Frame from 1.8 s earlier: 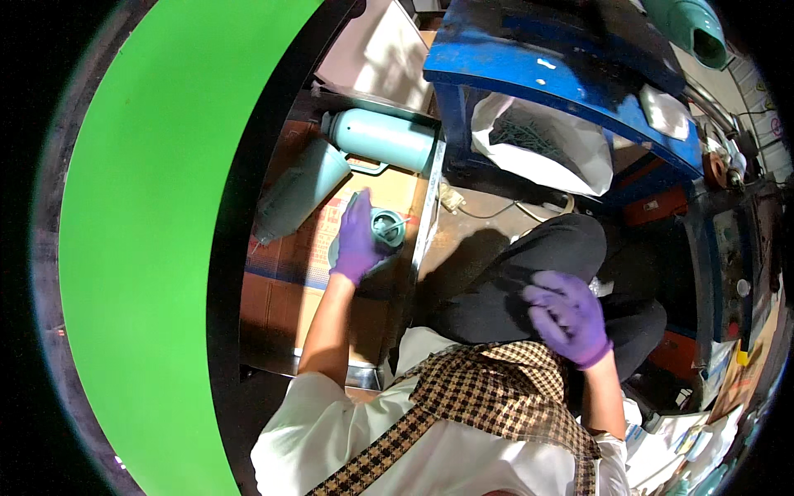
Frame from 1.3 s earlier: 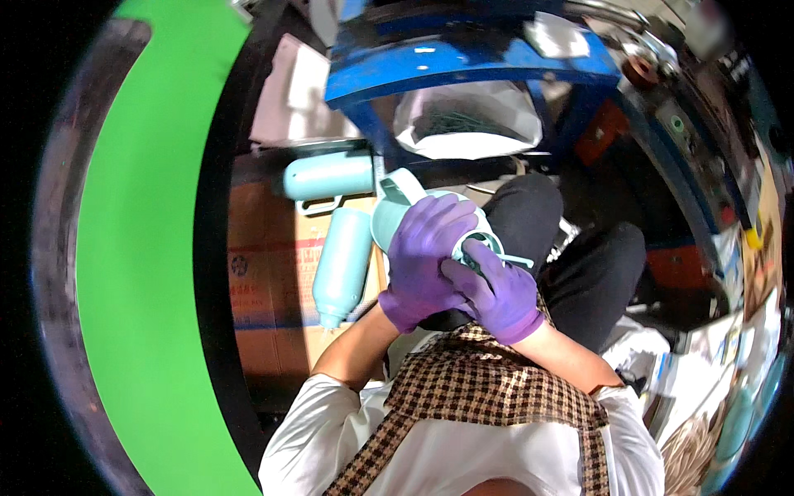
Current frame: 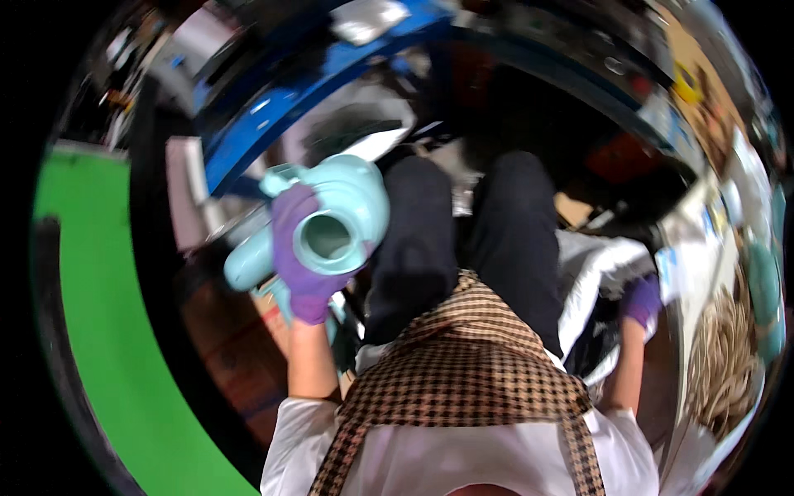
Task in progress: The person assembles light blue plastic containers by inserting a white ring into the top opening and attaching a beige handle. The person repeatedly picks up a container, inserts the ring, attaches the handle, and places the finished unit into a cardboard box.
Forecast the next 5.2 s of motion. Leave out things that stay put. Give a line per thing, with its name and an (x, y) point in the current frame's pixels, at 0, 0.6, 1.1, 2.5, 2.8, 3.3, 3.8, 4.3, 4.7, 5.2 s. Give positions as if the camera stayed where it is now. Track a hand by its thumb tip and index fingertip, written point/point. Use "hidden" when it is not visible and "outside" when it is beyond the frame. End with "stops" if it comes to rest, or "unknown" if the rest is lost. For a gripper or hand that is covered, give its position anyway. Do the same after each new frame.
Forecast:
light blue plastic container: (337, 211) (295, 241) (289, 245) (494, 189) (490, 190) (458, 189) (466, 190) (471, 195) (476, 195) (469, 189)
white ring: hidden (415, 230) (365, 228) hidden hidden hidden hidden hidden hidden hidden
white label backing strip: hidden (670, 285) (670, 285) (697, 266) (717, 245) (719, 246) (710, 255) (710, 255) (710, 255) (710, 235)
left hand: (367, 236)/(319, 200) (365, 243)/(321, 202) (385, 232)/(361, 197) (457, 313)/(476, 313) (454, 311)/(476, 316) (431, 324)/(451, 317) (440, 326)/(467, 314) (472, 315)/(505, 315) (457, 314)/(483, 316) (443, 314)/(460, 324)
right hand: (632, 281)/(637, 278) (422, 240)/(429, 234) (389, 250)/(374, 242) (657, 260)/(678, 245) (674, 237)/(681, 237) (675, 238)/(682, 238) (661, 244)/(669, 244) (527, 126)/(527, 127) (664, 243)/(678, 230) (671, 235)/(681, 227)

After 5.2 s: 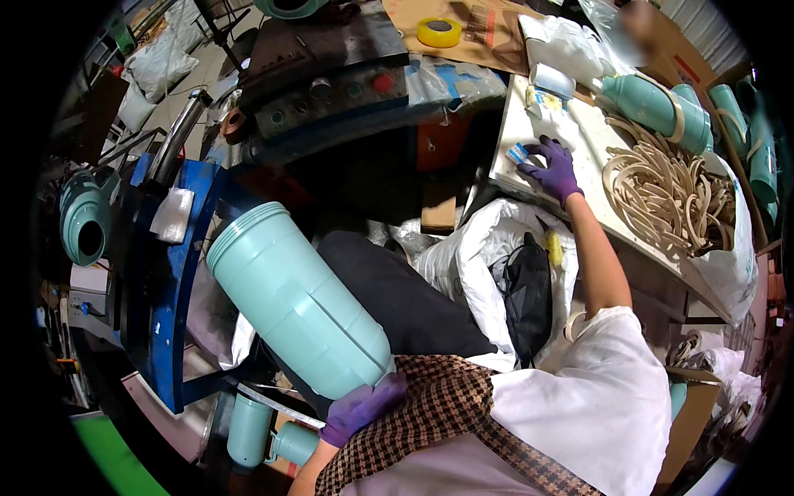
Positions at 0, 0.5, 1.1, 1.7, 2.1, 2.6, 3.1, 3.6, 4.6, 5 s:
light blue plastic container: (301, 301) (319, 299) (315, 299) (189, 376) (102, 230) (78, 220) (86, 220) stops
light blue plastic container: (86, 217) (86, 217) (86, 217) (90, 193) (375, 320) (346, 403) (349, 412) (277, 340) (276, 330) (276, 323)
blue and white sticker: (517, 154) (426, 217) (279, 262) (129, 372) hidden hidden hidden hidden hidden hidden
white label backing strip: (546, 134) (542, 156) (536, 187) stops
left hand: (376, 392)/(396, 389) (385, 384)/(402, 373) (396, 382)/(402, 367) (248, 467)/(229, 458) (136, 273)/(89, 255) (138, 196)/(126, 149) (342, 470)/(308, 417) (282, 392)/(237, 372) (368, 317)/(316, 261) (377, 321)/(332, 269)
right hand: (521, 166)/(527, 150) (438, 219)/(437, 207) (271, 254)/(268, 204) (131, 215)/(120, 199) (486, 227)/(467, 190) (442, 388)/(418, 355) (490, 248)/(488, 238) (505, 245)/(507, 244) (369, 314)/(356, 316) (388, 322)/(372, 314)

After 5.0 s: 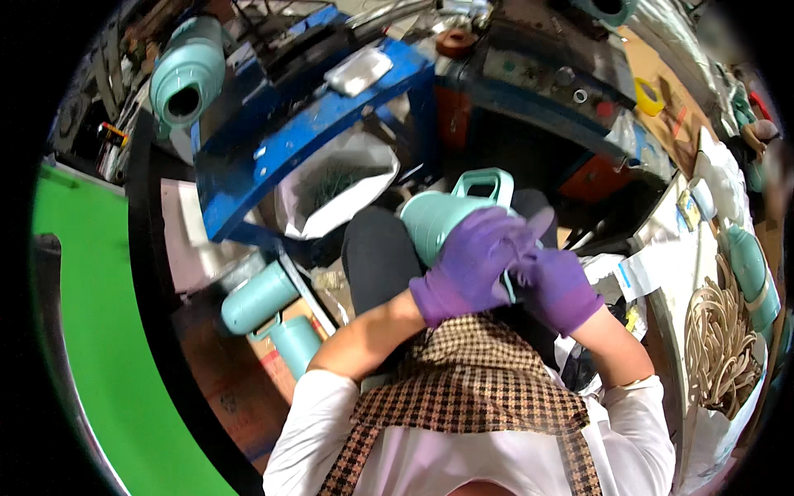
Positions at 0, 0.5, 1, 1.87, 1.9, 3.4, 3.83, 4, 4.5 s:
light blue plastic container: (453, 227) (333, 188) (588, 10) outside stops
light blue plastic container: (608, 9) outside (598, 280) (593, 314) (589, 311) (429, 272) (425, 271) (430, 257) (456, 267)
beige curved handle: hidden hidden hidden hidden hidden (421, 97) (358, 246) (440, 34) (448, 89)
left hand: (515, 283)/(536, 218) (260, 280)/(235, 253) (536, 74)/(527, 38) (590, 308)/(590, 261) (578, 304)/(579, 251) (384, 167)/(413, 153) (368, 163)/(418, 139) (325, 136)/(385, 112) (425, 196)/(449, 150)
right hand: (520, 289)/(510, 275) (618, 7)/outside (666, 341)/(674, 334) (671, 250)/(677, 232) (680, 247)/(683, 234) (485, 148)/(466, 122) (448, 258)/(439, 235) (506, 150)/(492, 120) (532, 145)/(486, 137)

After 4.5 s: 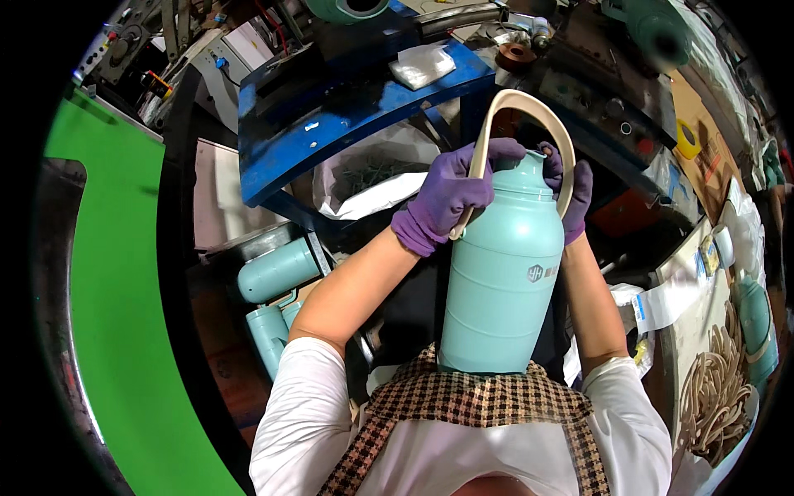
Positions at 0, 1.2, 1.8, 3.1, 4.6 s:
light blue plastic container: (502, 267) hidden hidden (775, 265) (775, 265)
light blue plastic container: (278, 270) (278, 270) (286, 271) (392, 237) (398, 219)
left hand: (490, 193)/(514, 155) (345, 400)/(338, 398) (240, 271)/(252, 268) (447, 271)/(448, 247) (427, 249)/(361, 173)
right hand: (585, 167)/(546, 150) (705, 178)/(705, 161) (553, 241)/(540, 221) (440, 301)/(433, 281) (496, 288)/(483, 254)

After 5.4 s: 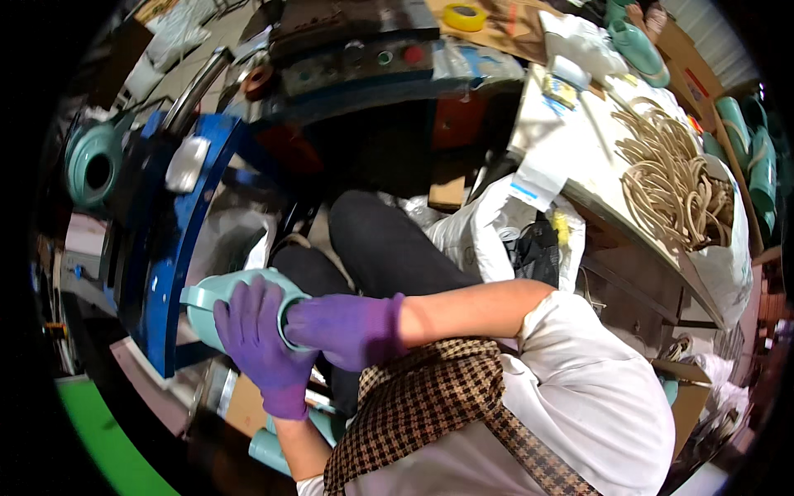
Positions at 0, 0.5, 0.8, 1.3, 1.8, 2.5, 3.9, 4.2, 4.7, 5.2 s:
light blue plastic container: (94, 161) (94, 161) (94, 161) (94, 161) (94, 161) (94, 161) (410, 281) (372, 311) (255, 336) (201, 57)
light blue plastic container: outside outside outside outside outside outside outside outside outside (459, 143)
light blue plastic container: (242, 310) (265, 276) (267, 264) (308, 250) (308, 255) (320, 259) (79, 174) (72, 162) (77, 196) (77, 196)
blue and white sticker: hidden hidden hidden (542, 162) (544, 157) (297, 212) hidden hidden hidden hidden
white label backing strip: (543, 171) (557, 145) (552, 134) (555, 130) (557, 129) (543, 157) stops
left hand: (311, 314)/(270, 287) (340, 335)/(331, 312) (342, 325)/(348, 310) (390, 345)/(400, 340) (388, 350)/(401, 343) (393, 343)/(417, 327) (129, 189)/(132, 159) (130, 178)/(127, 146) (161, 326)/(155, 285) (150, 186)/(129, 175)
right hand: (319, 352)/(302, 340) (551, 130)/(556, 110) (547, 145)/(552, 138) (549, 167)/(553, 152) (551, 163)/(557, 162) (286, 206)/(294, 202) (506, 188)/(497, 173) (424, 237)/(422, 213) outside (563, 180)/(567, 146)

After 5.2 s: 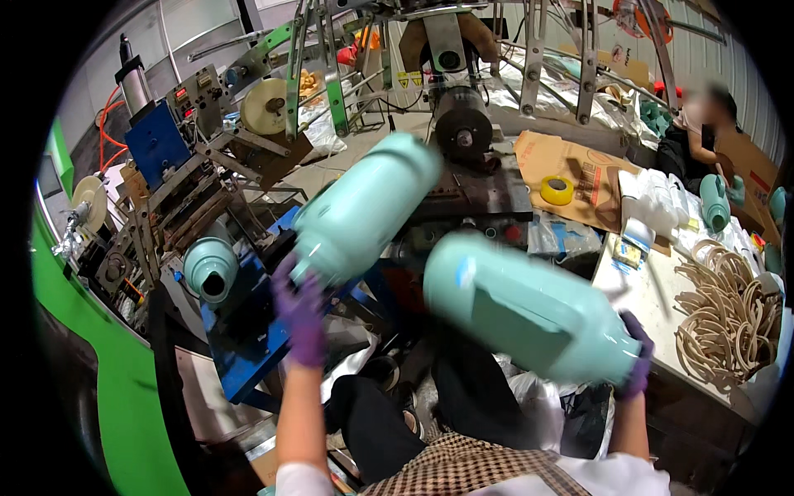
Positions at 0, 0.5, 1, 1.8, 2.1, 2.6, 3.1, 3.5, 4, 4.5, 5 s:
light blue plastic container: (366, 208) (464, 119) (464, 148) (464, 148) (464, 148) (464, 148) (464, 148) (464, 148) (464, 148) hidden hidden
light blue plastic container: (531, 310) (511, 410) (440, 401) (401, 390) (401, 396) (392, 409) (409, 395) (420, 399) (650, 219) hidden hidden
light blue plastic container: (323, 491) (323, 491) (323, 491) (323, 491) (323, 491) (323, 491) (323, 491) (323, 491) (323, 491) outside (257, 472)
beige curved handle: hidden hidden hidden (632, 288) (642, 291) (328, 296) (374, 278) (418, 272) hidden hidden hidden
left hand: (312, 278)/(294, 259) (474, 158)/(465, 128) (428, 378)/(436, 350) (359, 311)/(371, 305) (354, 320)/(367, 316) (361, 349)/(366, 341) (345, 335)/(364, 313) (400, 363)/(394, 345) (334, 430)/(342, 423) outside (312, 476)/(276, 476)
right hand: (605, 339)/(613, 310) (598, 405)/(584, 376) (609, 352)/(615, 327) (651, 287)/(663, 271) (656, 283)/(648, 270) (389, 354)/(380, 345) (428, 312)/(407, 294) (432, 299)/(405, 307) (634, 249)/(636, 237) (584, 214)/(579, 203) (370, 458)/(356, 454)

